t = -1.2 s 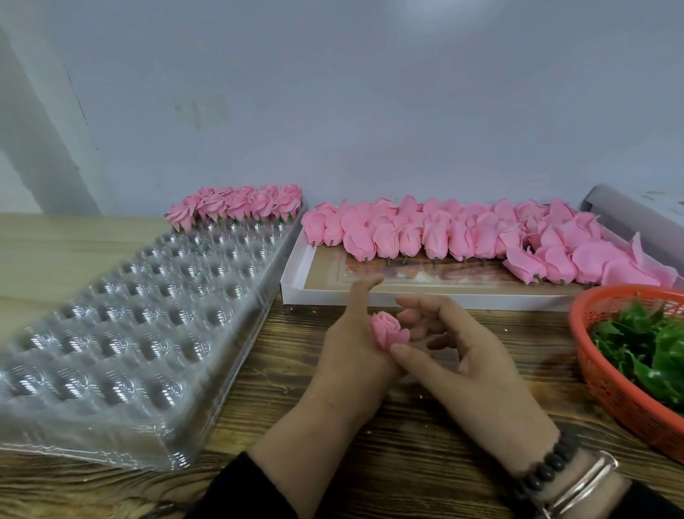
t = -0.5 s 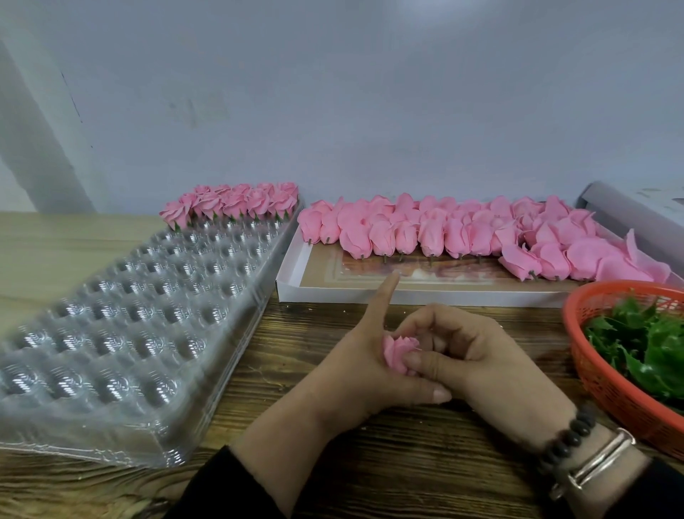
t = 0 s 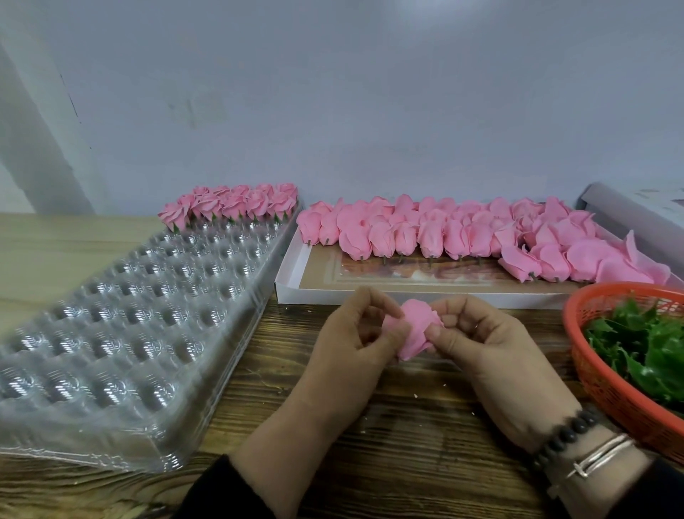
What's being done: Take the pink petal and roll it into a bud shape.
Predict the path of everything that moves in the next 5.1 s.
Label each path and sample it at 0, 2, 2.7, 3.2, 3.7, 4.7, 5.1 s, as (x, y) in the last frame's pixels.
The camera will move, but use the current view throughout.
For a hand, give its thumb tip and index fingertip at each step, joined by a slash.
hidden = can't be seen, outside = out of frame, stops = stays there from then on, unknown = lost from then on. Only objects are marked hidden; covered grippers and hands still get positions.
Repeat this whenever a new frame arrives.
pink foam rose bud: (414, 326) hidden hidden (421, 330) (412, 326) (413, 328) (399, 357)
green plastic calyx: hidden hidden hidden (331, 323) (363, 328) (387, 325) (386, 332)

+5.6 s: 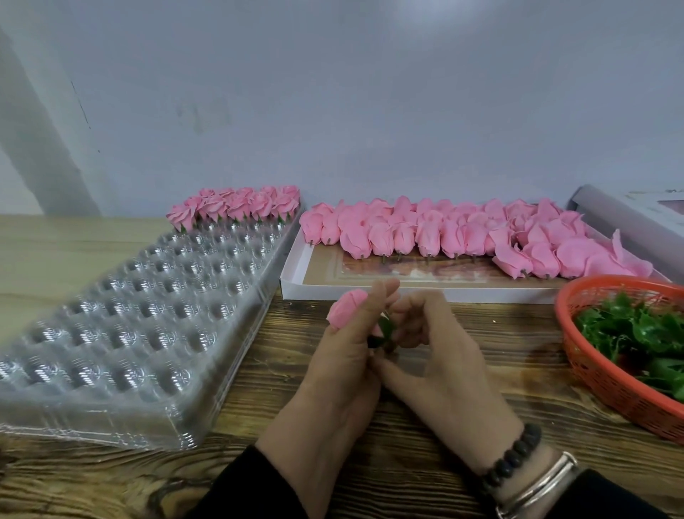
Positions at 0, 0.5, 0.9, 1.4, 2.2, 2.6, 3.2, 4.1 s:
pink foam rose bud: (348, 309) (359, 309) (364, 307) (395, 334) (396, 342) (410, 342) (395, 326) (367, 308)
green plastic calyx: (384, 331) (393, 332) (394, 335) hidden hidden hidden hidden (404, 333)
left hand: (398, 288)/(406, 289) (405, 289)/(425, 302) (427, 303)/(426, 314) (411, 346)/(421, 337) (424, 364)/(421, 326) (444, 358)/(445, 353) (441, 327)/(437, 338) (423, 307)/(413, 326)
right hand: (369, 355)/(383, 323) (368, 348)/(382, 318) (370, 354)/(375, 343) (379, 354)/(375, 322) (384, 347)/(382, 346) (425, 302)/(399, 285) (409, 315)/(383, 280) (372, 352)/(378, 313)

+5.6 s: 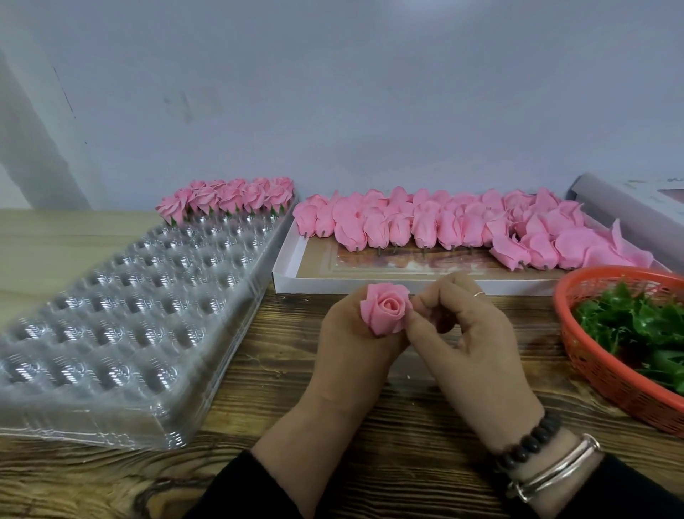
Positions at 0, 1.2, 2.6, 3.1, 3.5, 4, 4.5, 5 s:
pink foam rose bud: (386, 307) (416, 328) (411, 327) (402, 318) (393, 317) (426, 330) (422, 334) (418, 330)
left hand: (431, 326)/(419, 313) (437, 340)/(457, 345) (433, 366)/(423, 314) (424, 345)/(438, 308) (438, 340)/(438, 331) (435, 338)/(458, 334) (439, 363)/(449, 368) (421, 362)/(444, 360)
right hand: (399, 315)/(406, 326) (366, 338)/(364, 311) (409, 329)/(397, 321) (380, 334)/(379, 308) (403, 299)/(385, 280) (383, 313)/(361, 312) (377, 340)/(369, 275) (369, 335)/(338, 334)

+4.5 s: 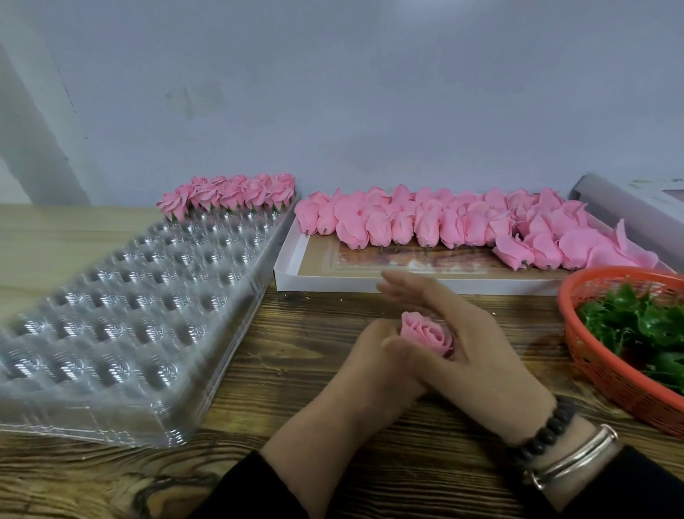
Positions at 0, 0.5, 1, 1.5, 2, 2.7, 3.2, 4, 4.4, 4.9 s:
pink foam rose bud: (425, 333) (422, 330) (418, 326) (415, 323) (382, 315) (341, 304) (346, 311) (358, 302) (366, 297) (377, 295)
green plastic calyx: hidden hidden hidden hidden hidden (381, 321) (390, 322) (398, 321) (409, 313) (412, 318)
left hand: (441, 363)/(452, 368) (423, 361)/(447, 360) (432, 326)/(447, 329) (444, 340)/(449, 357) (437, 333)/(460, 311) (374, 273)/(401, 269) (376, 274)/(411, 268) (391, 281)/(415, 291) (399, 278)/(435, 293) (423, 313)/(405, 308)
right hand: (380, 339)/(372, 273) (372, 333)/(340, 333) (392, 298)/(363, 303) (369, 348)/(376, 270) (378, 320)/(344, 318) (373, 336)/(374, 310) (376, 336)/(377, 305) (376, 337)/(389, 311) (375, 322)/(399, 311) (386, 323)/(400, 309)

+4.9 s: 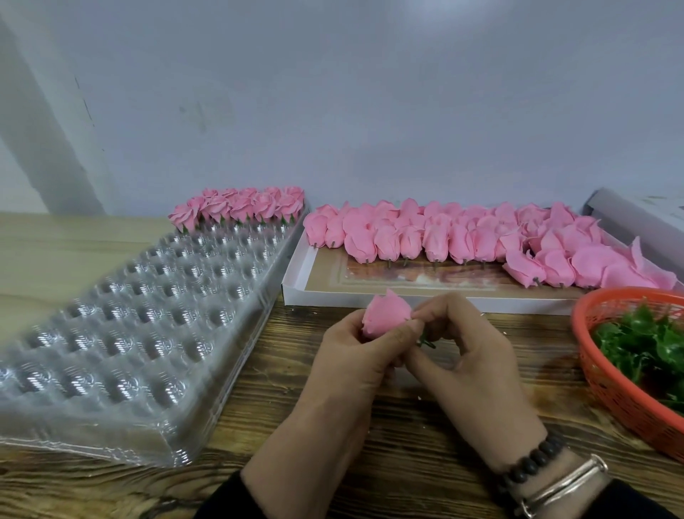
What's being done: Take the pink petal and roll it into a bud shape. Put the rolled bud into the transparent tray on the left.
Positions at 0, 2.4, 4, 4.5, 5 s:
pink foam rose bud: (386, 315) hidden (209, 218) stops
loose-petaled pink foam rose: (524, 269) (524, 269) (518, 254) (470, 241) hidden

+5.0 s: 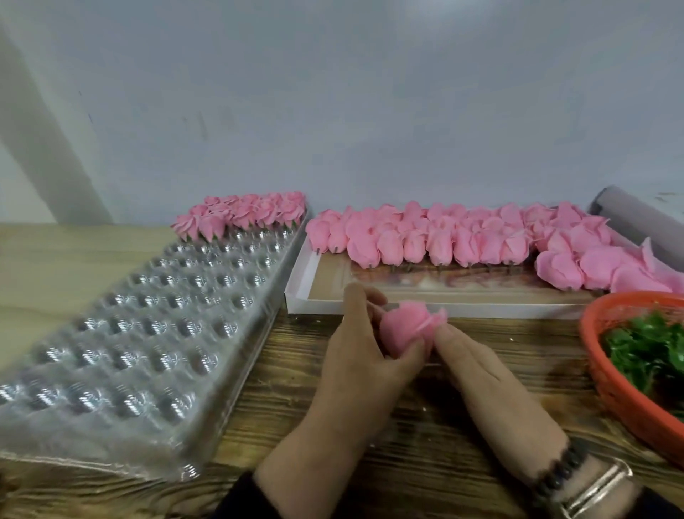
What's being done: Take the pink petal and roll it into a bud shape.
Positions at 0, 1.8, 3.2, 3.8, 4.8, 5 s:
loose-petaled pink foam rose: hidden hidden (439, 342) (417, 336) (424, 344) (375, 318)

